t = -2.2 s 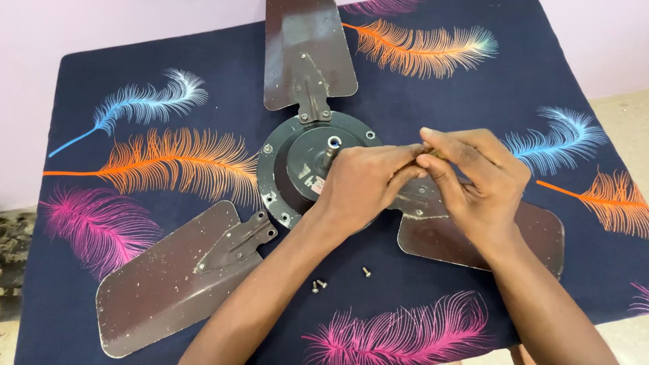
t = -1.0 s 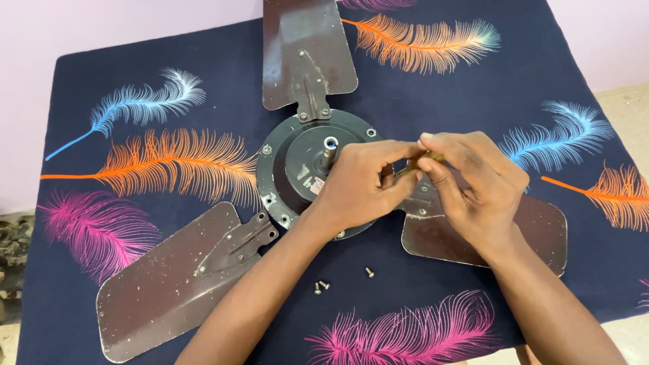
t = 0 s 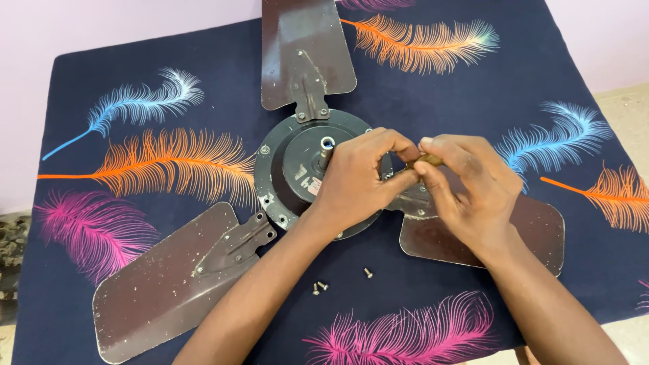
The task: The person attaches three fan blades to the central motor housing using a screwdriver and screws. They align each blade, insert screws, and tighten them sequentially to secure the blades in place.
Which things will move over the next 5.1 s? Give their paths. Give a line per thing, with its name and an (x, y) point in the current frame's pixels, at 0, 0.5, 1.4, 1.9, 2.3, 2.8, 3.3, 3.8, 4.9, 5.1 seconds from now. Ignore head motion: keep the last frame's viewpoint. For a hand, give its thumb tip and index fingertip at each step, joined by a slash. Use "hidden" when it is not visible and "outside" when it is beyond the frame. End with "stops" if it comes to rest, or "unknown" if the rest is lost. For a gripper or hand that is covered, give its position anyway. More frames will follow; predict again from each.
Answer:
left hand: (419, 171)/(408, 153) (384, 185)/(391, 166) (374, 198)/(376, 174) stops
right hand: (420, 158)/(431, 137) (439, 168)/(417, 148) (423, 194)/(385, 165) (421, 194)/(389, 167) (421, 187)/(393, 168) (423, 188)/(392, 165) (422, 189)/(391, 164) (421, 188)/(395, 169) (420, 185)/(394, 161) (420, 185)/(397, 166)

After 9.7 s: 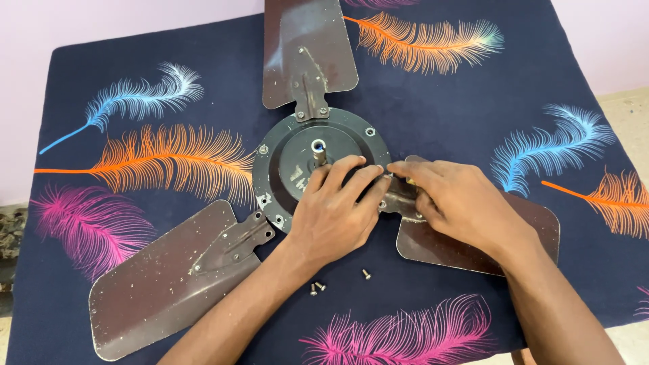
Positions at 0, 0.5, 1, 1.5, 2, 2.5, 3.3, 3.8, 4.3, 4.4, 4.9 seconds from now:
yellow-handled screwdriver: (410, 181) (410, 181) (411, 181) (412, 181) hidden hidden hidden hidden hidden hidden (454, 209)
small silver screw: (389, 175) (386, 178) (388, 179) (390, 178) (388, 178) (389, 179) (387, 178) (387, 180) (396, 174) (396, 176) (389, 218)
right hand: (423, 193)/(397, 164) (423, 197)/(393, 167) (421, 195)/(396, 169) (423, 192)/(403, 168) (423, 196)/(397, 168) (423, 196)/(398, 170) (419, 195)/(392, 165) (392, 186)/(395, 170) (402, 177)/(400, 167) (402, 180)/(403, 170) (387, 264)/(380, 255)

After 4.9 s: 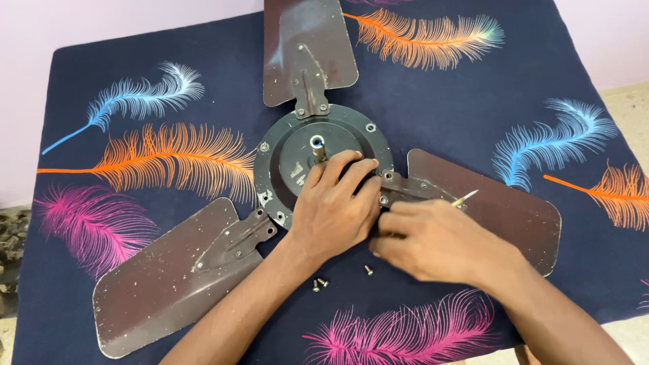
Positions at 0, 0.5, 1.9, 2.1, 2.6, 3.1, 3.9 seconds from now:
yellow-handled screwdriver: (455, 204) (447, 212) (498, 194) (506, 199) (426, 142) (343, 83) (333, 80)
brown metal fan blade: (479, 220) (479, 220) (477, 222) (488, 226) (494, 233) stops
small silver screw: (390, 213) (385, 253) (373, 261) stops
brown metal fan blade: (306, 36) (306, 36) (306, 36) (306, 36) (306, 36) (298, 41) (290, 43)
left hand: (376, 196)/(376, 178) (376, 196)/(374, 182) (373, 197)/(372, 181) (373, 198)/(372, 182) (373, 194)/(381, 180) (299, 93)/(301, 84) (313, 112)/(323, 104)
right hand: (388, 259)/(382, 250) (383, 274)/(390, 266) (390, 215)/(394, 167) (403, 221)/(404, 172) (437, 198)/(416, 176) (346, 22)/(341, 40) (331, 27)/(330, 48)

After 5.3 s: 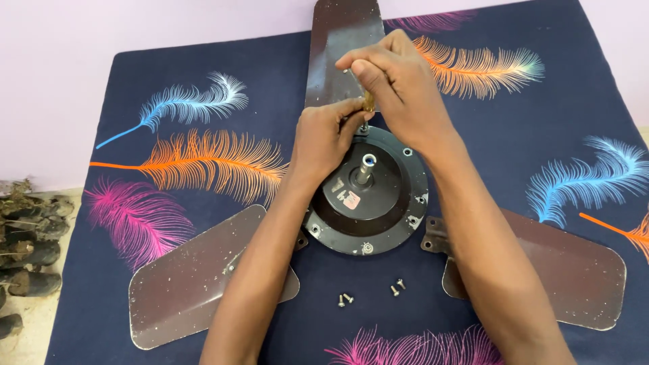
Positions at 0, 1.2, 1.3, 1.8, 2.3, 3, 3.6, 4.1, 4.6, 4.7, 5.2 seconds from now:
yellow-handled screwdriver: (369, 100) (367, 92) (367, 93) (362, 100) (368, 96) (367, 106) (365, 104) (362, 93) (366, 94) (369, 87) hidden
brown metal fan blade: (346, 63) (346, 63) (346, 63) (346, 63) (346, 63) (346, 63) (341, 75) stops
left hand: (367, 113)/(368, 101) (371, 119)/(365, 111) (370, 119)/(365, 108) (372, 121)/(363, 109) (369, 116)/(361, 109) (374, 118)/(366, 109) (371, 119)/(363, 95) (369, 114)/(357, 96) (364, 110)/(360, 91) (364, 112)/(358, 95) (347, 114)/(354, 104)
right hand: (357, 65)/(349, 63) (355, 95)/(364, 68) (357, 98)/(371, 79) (356, 100)/(350, 76) (353, 90)/(358, 66) (359, 89)/(353, 73) (358, 88)/(352, 65) (353, 92)/(376, 65) (367, 85)/(363, 64) (356, 94)/(365, 71) (395, 72)/(377, 52)

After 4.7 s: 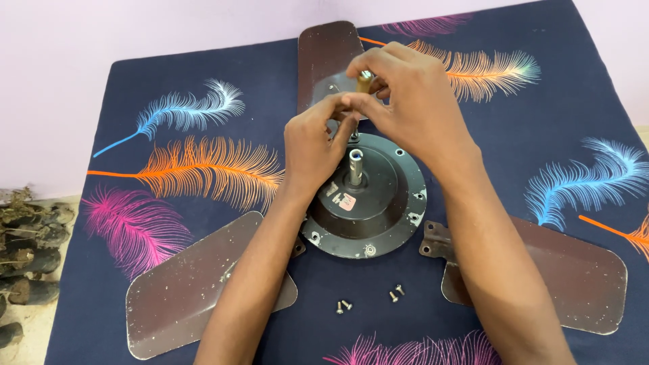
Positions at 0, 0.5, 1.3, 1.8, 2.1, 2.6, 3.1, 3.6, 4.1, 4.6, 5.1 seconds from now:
left hand: (357, 115)/(352, 98) (341, 117)/(348, 106) (340, 133)/(346, 131) stops
right hand: (348, 97)/(357, 73) (386, 74)/(369, 55) (383, 135)/(357, 130) (384, 144)/(358, 130) (384, 139)/(355, 127) (384, 140)/(355, 129) (384, 146)/(362, 133) (383, 142)/(359, 132) stops

